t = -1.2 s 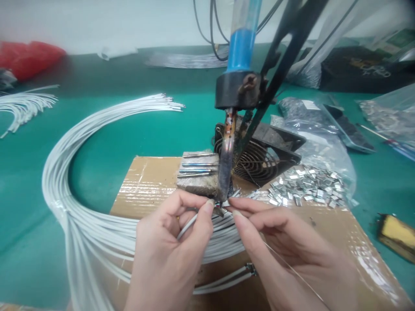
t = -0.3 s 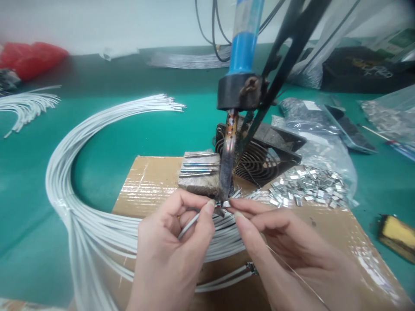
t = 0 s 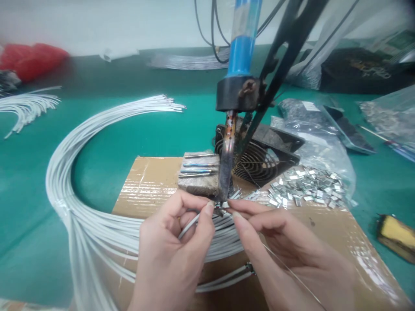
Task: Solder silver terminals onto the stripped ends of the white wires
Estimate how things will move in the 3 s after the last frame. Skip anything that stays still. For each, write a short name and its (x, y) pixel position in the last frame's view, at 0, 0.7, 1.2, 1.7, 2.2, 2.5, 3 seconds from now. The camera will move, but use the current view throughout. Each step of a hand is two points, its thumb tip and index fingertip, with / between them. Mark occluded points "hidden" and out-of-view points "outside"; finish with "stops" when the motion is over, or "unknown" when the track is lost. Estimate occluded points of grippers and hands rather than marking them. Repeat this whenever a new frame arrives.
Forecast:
white wire: hidden hidden hidden hidden outside (230, 274) (228, 269)
thin solder wire: (292, 272) hidden hidden hidden (352, 300) (358, 310) outside
white wires with terminals: (225, 280) hidden hidden outside outside hidden hidden
small silver terminal: hidden hidden hidden hidden (279, 231) (284, 246) (244, 259)
right hand: (233, 218)/(237, 238) (386, 231)/(348, 233) (324, 219)/(283, 217) (366, 236)/(309, 237) (282, 239)/(277, 237) (282, 247)/(282, 248) (244, 263)/(237, 263)

